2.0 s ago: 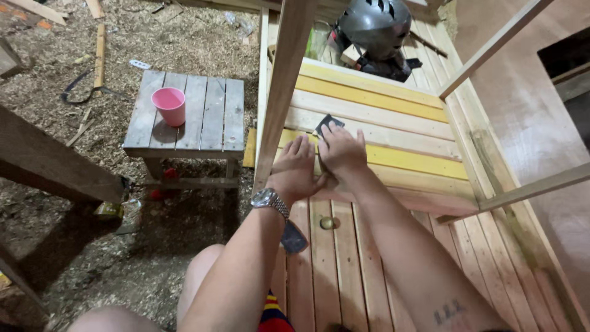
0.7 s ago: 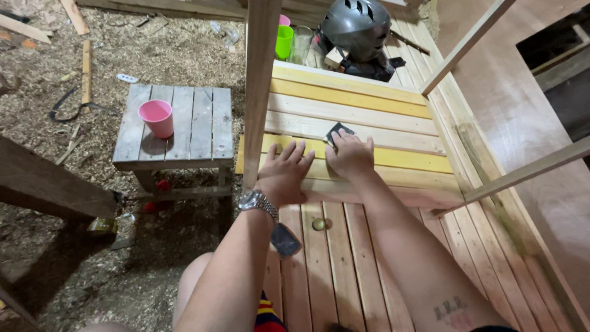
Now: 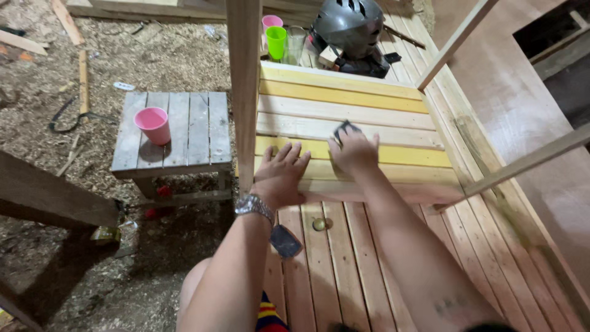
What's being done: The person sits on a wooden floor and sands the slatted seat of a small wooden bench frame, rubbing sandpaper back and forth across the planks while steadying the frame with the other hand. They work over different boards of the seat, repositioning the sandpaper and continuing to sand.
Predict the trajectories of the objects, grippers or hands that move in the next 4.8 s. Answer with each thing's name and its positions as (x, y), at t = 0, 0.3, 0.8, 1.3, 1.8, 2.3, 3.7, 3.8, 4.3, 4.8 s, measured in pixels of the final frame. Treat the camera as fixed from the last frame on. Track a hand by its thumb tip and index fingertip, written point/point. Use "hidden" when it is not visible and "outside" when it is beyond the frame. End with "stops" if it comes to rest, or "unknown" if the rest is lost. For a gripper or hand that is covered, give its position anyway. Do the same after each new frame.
small dark piece of sandpaper: (346, 132) (348, 127) (355, 125) (360, 127) (395, 139) (419, 143) (401, 136) (425, 141) (316, 132) (363, 139)
left hand: (305, 201)/(308, 150) (307, 200)/(306, 150) (307, 202)/(304, 150) (313, 201)/(299, 146) (312, 203)/(297, 147) (309, 204)/(293, 148) stops
right hand: (332, 142)/(340, 135) (332, 138)/(342, 131) (340, 136)/(350, 124) (344, 139)/(355, 126) (368, 144)/(380, 137) (400, 145)/(406, 140) (377, 142)/(390, 142) (403, 144)/(418, 145) (299, 143)/(314, 127) (367, 136)/(382, 133)

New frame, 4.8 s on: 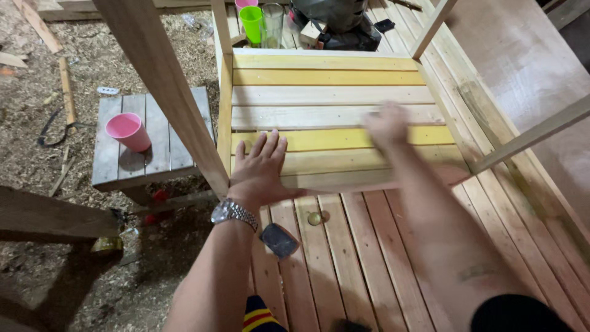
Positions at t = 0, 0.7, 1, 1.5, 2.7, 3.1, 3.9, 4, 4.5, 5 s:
small dark piece of sandpaper: (359, 119) (420, 120) (320, 123) hidden hidden hidden (256, 109) (253, 116) (255, 120) (258, 125)
left hand: (308, 198)/(281, 137) (311, 195)/(283, 135) (313, 193)/(282, 134) (316, 193)/(281, 133) (318, 192)/(295, 146) (318, 194)/(303, 155) (318, 188)/(304, 166) (315, 189)/(303, 169) (320, 185)/(306, 153) (315, 190)/(299, 157)
right hand: (364, 115)/(380, 111) (397, 119)/(419, 107) (310, 136)/(322, 122) (303, 125)/(312, 118) (313, 118)/(310, 105) (254, 127)/(251, 115) (241, 135)/(237, 110) (243, 134)/(243, 113) (246, 135)/(244, 119) (251, 143)/(248, 128)

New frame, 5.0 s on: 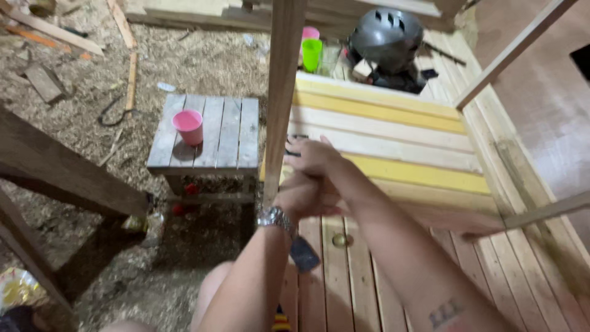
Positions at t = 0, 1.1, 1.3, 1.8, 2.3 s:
left hand: (339, 214)/(328, 180) (336, 221)/(330, 198) (335, 220)/(330, 195) (333, 221)/(330, 197) (336, 218)/(333, 192)
right hand: (287, 158)/(285, 143) (284, 178)/(286, 171) (277, 167)/(276, 162) (277, 164)/(276, 157) (276, 160)/(275, 144)

